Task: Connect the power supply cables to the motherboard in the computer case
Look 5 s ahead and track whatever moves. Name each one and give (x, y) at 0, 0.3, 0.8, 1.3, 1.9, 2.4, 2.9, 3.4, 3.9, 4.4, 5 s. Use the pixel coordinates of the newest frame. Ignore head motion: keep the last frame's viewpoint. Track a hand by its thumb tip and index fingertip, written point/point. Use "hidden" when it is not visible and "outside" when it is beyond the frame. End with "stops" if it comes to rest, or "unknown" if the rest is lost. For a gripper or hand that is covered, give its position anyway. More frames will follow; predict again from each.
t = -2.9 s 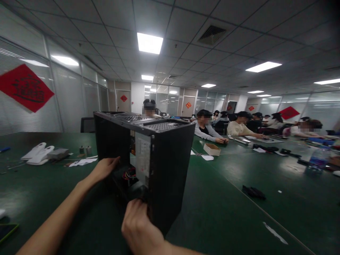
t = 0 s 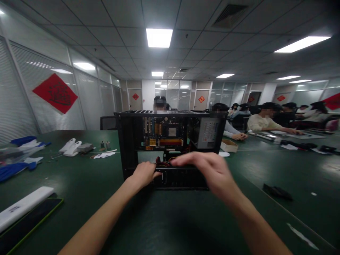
power supply cable bundle with connector: (164, 164) (162, 158) (158, 160) (172, 149) (176, 135) (175, 140) (172, 144) (170, 143) (168, 143) (173, 140) (168, 154)
left hand: (161, 173)/(154, 171) (160, 172)/(154, 170) (160, 171)/(154, 171) (158, 170)/(158, 165) (176, 144)/(170, 127) (174, 148)/(173, 128) (172, 152)/(176, 135) (170, 150)/(172, 135) (166, 149)/(169, 137) (165, 141)/(168, 133) (163, 149)/(165, 147)
right hand: (183, 159)/(173, 163) (157, 160)/(160, 159) (156, 163)/(155, 164) (168, 144)/(168, 149) (175, 132)/(173, 137) (174, 134)/(172, 142) (175, 150)/(165, 141) (171, 148)/(161, 141) (169, 147)/(159, 138) (170, 135)/(167, 126) (178, 148)/(174, 147)

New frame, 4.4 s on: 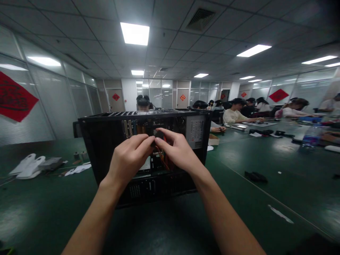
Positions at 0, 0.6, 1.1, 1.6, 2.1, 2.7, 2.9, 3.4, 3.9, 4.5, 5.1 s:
power supply cable bundle with connector: (160, 145) (157, 159) stops
left hand: (152, 147)/(154, 137) (150, 154)/(153, 152) (153, 157)/(157, 156) (153, 156)/(156, 155) (153, 157)/(155, 157) (152, 157)/(153, 158) (153, 157)/(153, 157) (153, 157)/(154, 155) (152, 156)/(153, 157) (152, 156)/(153, 158) (155, 156)/(154, 161)
right hand: (157, 139)/(153, 129) (167, 151)/(162, 150) (167, 156)/(165, 154) (166, 157)/(165, 155) (166, 157)/(165, 156) (166, 158)/(164, 156) (164, 160)/(163, 158) (164, 161)/(161, 158) (164, 160)/(162, 159) (166, 155)/(161, 156) (163, 156)/(161, 155)

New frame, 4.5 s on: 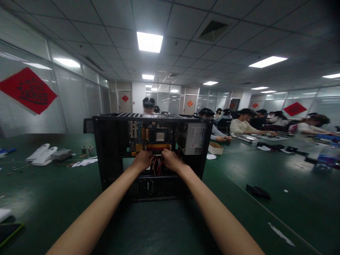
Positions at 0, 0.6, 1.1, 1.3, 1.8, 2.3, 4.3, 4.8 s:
left hand: (153, 157)/(154, 159) (155, 157)/(154, 162) (157, 157)/(153, 161) (156, 156)/(153, 162) (155, 156)/(152, 159) (149, 159)/(147, 166) unknown
right hand: (166, 158)/(162, 158) (164, 158)/(162, 157) (164, 158)/(162, 157) (165, 158)/(162, 157) (165, 156)/(164, 157) (170, 170)/(176, 170) unknown

